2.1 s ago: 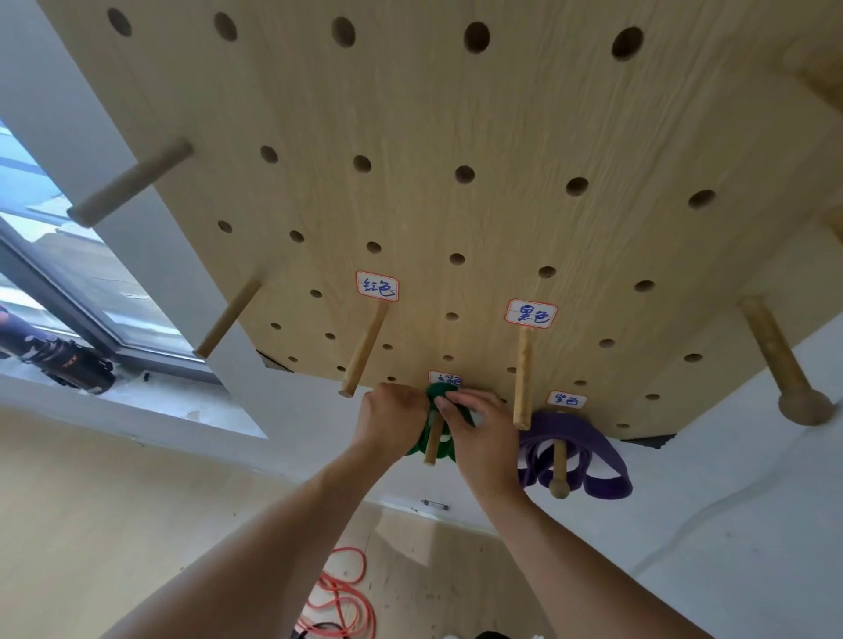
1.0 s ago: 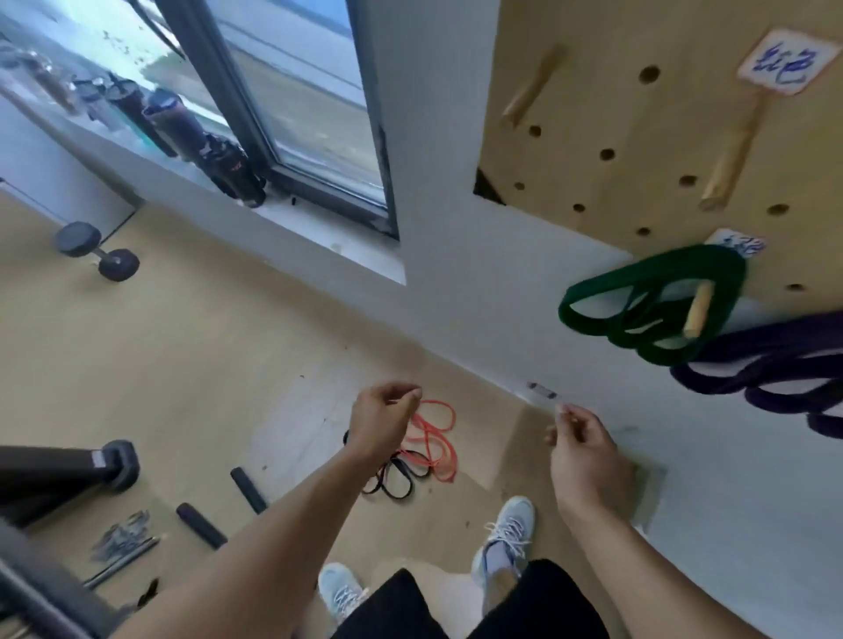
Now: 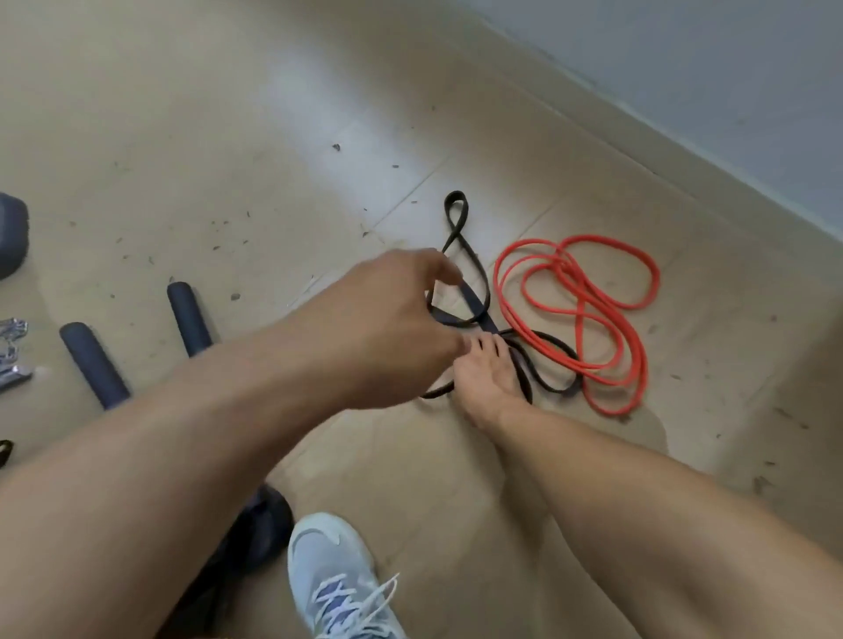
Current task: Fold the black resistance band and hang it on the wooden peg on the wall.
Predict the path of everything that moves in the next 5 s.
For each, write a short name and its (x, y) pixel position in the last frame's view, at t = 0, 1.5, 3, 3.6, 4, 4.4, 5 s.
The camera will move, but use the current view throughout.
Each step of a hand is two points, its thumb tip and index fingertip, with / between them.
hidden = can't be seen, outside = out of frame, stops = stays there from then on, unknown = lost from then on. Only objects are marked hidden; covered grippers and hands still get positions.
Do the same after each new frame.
black resistance band: (485, 320) (628, 403) (580, 390) (554, 382) (588, 313) (505, 296) (452, 335)
left hand: (474, 320)/(473, 257) outside/(810, 378) unknown
right hand: (463, 384)/(459, 350) outside (755, 512)/(732, 443) (623, 460)/(643, 365) (605, 522)/(574, 449) (674, 512)/(693, 495) (810, 491)/(780, 455)

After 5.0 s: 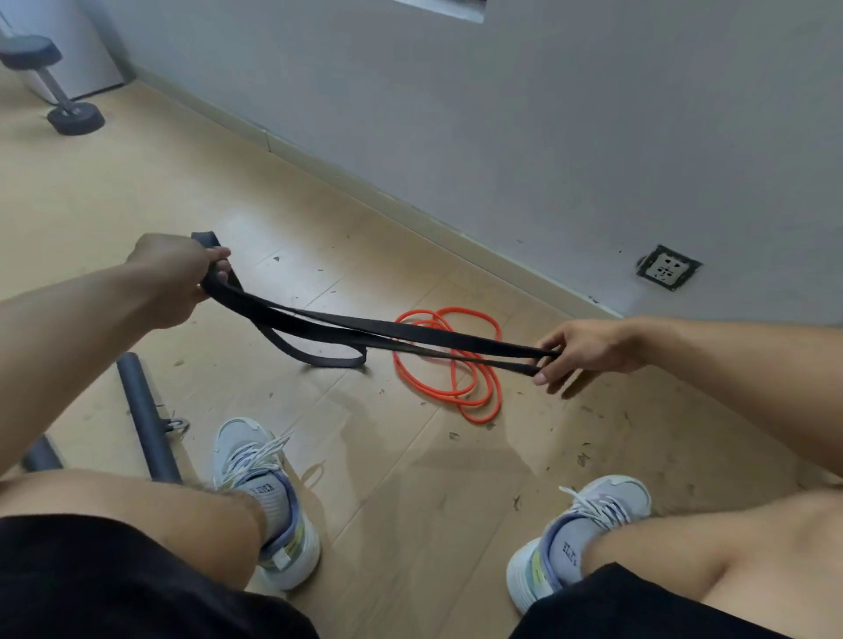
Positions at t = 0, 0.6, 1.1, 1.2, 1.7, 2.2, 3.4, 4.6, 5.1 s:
black resistance band: (349, 332) (346, 302) (337, 346) (317, 346) (344, 287) (421, 300) (414, 320) (423, 285) (407, 268)
left hand: (213, 259)/(215, 260) (196, 278)/(199, 274) (237, 245)/(246, 240) (276, 236)/(281, 228) (360, 222)/(361, 211) (417, 216)/(417, 210) (457, 229)/(446, 179) (386, 138)/(361, 85) (424, 159)/(410, 102)
right hand: (537, 385)/(528, 377) (562, 260)/(545, 261) (525, 355)/(539, 383) (531, 397)/(548, 409) (406, 280)/(410, 211) (434, 285)/(440, 262) (380, 351)/(377, 304) (428, 330)/(417, 314) (427, 342)/(415, 321)

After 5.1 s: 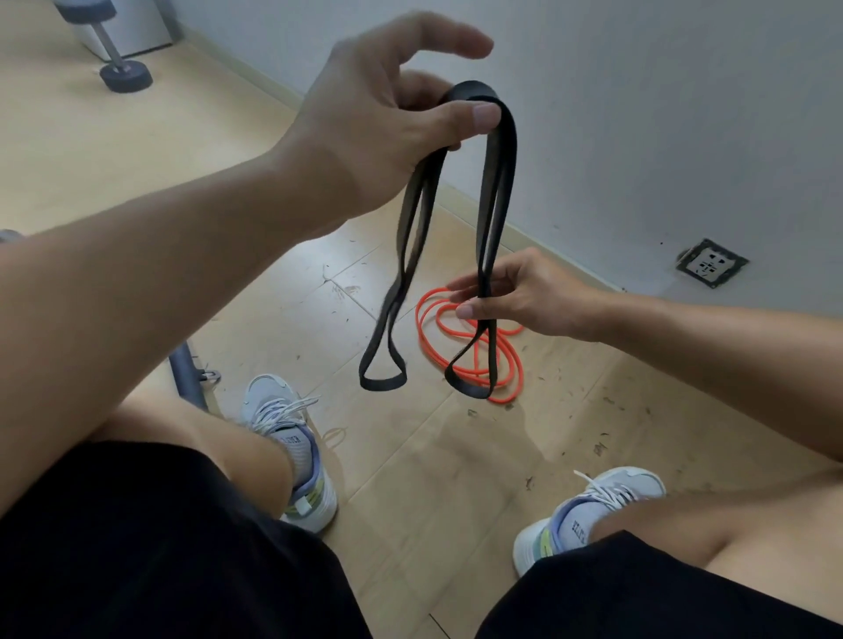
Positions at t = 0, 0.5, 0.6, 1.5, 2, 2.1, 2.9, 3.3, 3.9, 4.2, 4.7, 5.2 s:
black resistance band: (454, 231) (464, 262) (463, 265) (450, 250) (477, 290) (478, 299) (440, 287) (443, 281) (456, 273) (445, 276) (443, 278) (444, 303)
left hand: (492, 112)/(483, 54) (511, 135)/(504, 81) (509, 134)/(499, 80) (373, 67)/(373, 43) (384, 248)/(381, 180) (445, 261)/(438, 185) (454, 264)/(440, 257) (400, 273)/(400, 251) (467, 246)/(452, 248) (461, 241)/(448, 243) (452, 249)/(444, 248) (463, 267)/(453, 266)
right hand: (464, 309)/(452, 289) (436, 331)/(427, 307) (430, 338)/(420, 305) (442, 293)/(449, 287) (458, 277)/(466, 262) (454, 292)/(463, 277) (462, 306)/(460, 293) (473, 287)/(462, 267) (485, 274)/(472, 240) (488, 264)/(477, 230) (492, 274)/(482, 247) (464, 289)/(475, 230)

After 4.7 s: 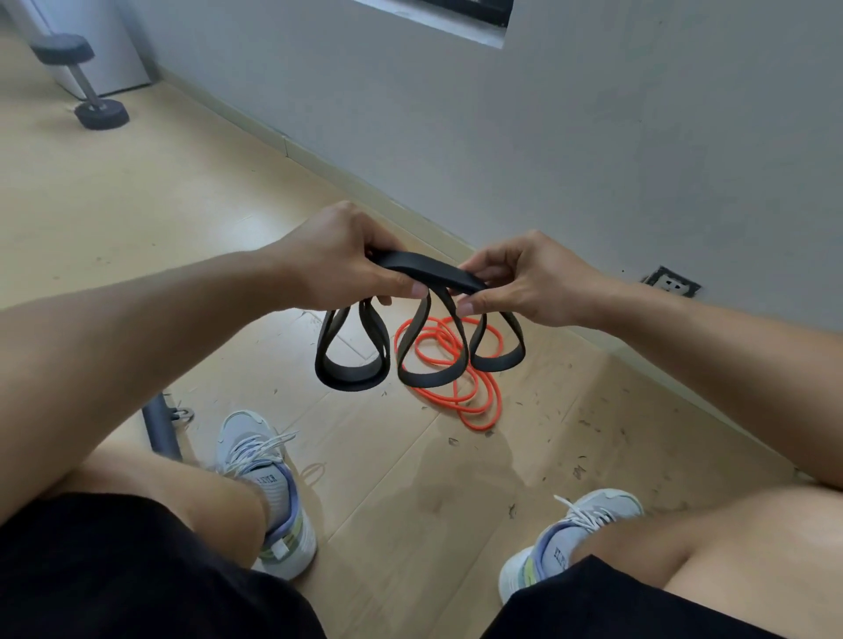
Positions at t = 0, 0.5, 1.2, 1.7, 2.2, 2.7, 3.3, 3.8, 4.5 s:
black resistance band: (416, 314) (417, 338) (467, 334) (490, 229) outside hidden hidden hidden hidden
left hand: (424, 286)/(416, 286) (434, 304)/(425, 303) (450, 291)/(455, 274) (485, 187)/(484, 173) outside unknown
right hand: (462, 308)/(452, 283) (436, 324)/(444, 268) (473, 284)/(486, 266) (502, 186)/(515, 179) outside unknown

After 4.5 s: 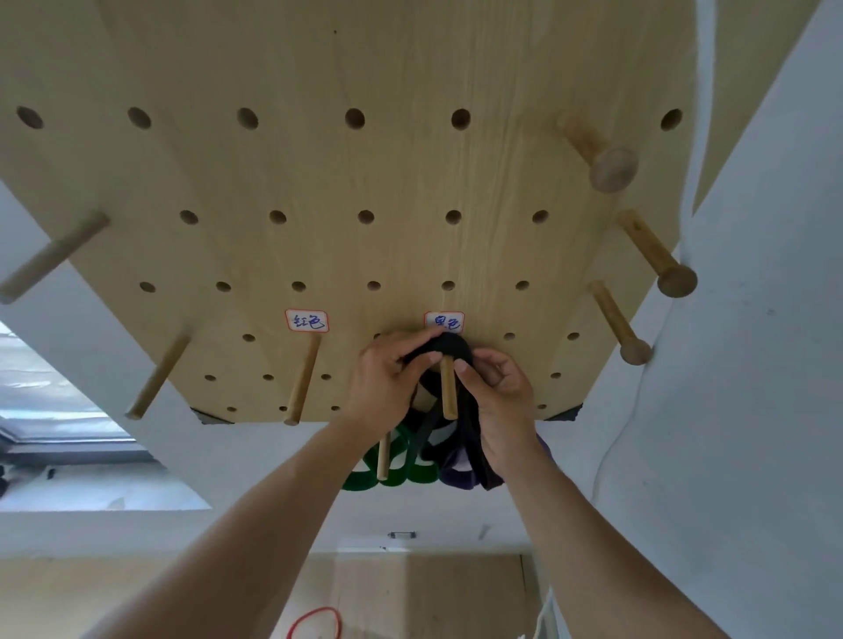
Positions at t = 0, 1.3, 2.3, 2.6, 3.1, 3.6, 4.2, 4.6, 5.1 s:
black resistance band: (450, 389) (451, 387) (451, 412) (451, 413) (448, 404) (457, 391) (443, 391) stops
left hand: (433, 352)/(441, 326) (409, 388)/(409, 373) (423, 419)/(425, 410) (422, 421)/(425, 416) (415, 413)/(418, 409) (419, 403)/(411, 393) (426, 391)/(424, 374) (434, 372)/(427, 347) (424, 357)/(411, 346)
right hand: (455, 366)/(467, 359) (468, 369)/(484, 357) (446, 425)/(455, 413) (459, 417)/(458, 405) (464, 412)/(471, 401) (501, 385)/(503, 375) (456, 361)/(470, 356) (468, 354)/(482, 353) (475, 353)/(483, 352)

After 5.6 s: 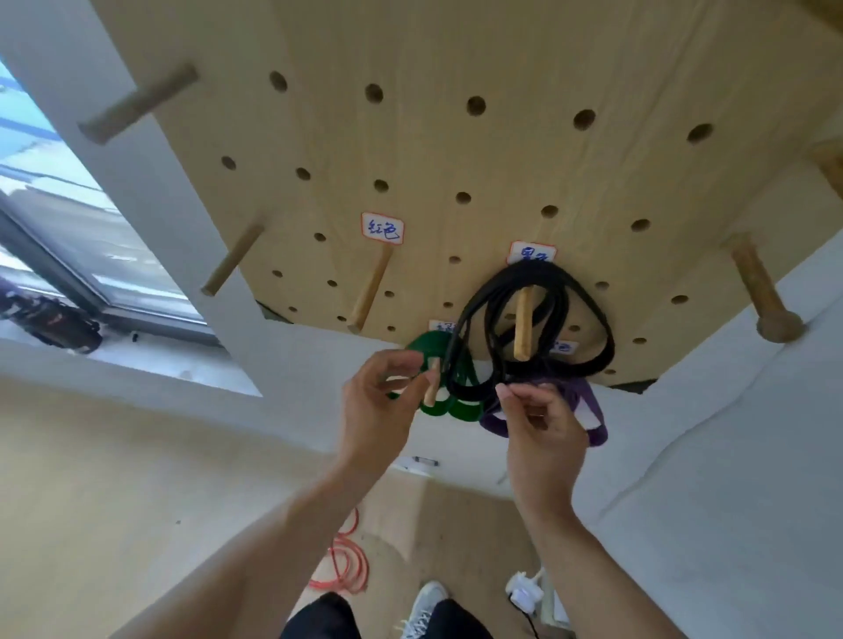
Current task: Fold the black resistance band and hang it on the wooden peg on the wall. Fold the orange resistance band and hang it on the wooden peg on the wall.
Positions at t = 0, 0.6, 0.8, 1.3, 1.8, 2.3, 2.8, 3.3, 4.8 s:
orange resistance band: (342, 557) (342, 557) (342, 557) (342, 557) (327, 552) (313, 614) outside outside outside
left hand: (429, 374)/(422, 364) (186, 574)/(183, 569) outside outside (274, 614)/(271, 594) outside/(265, 633) outside (279, 637)/(279, 636) outside
right hand: (504, 392)/(508, 393) (245, 573)/(248, 571) (213, 622)/(217, 609) (297, 627)/(296, 617) (325, 594)/(324, 575) (301, 611)/(300, 611) outside (296, 621)/(293, 611) outside/(286, 629)

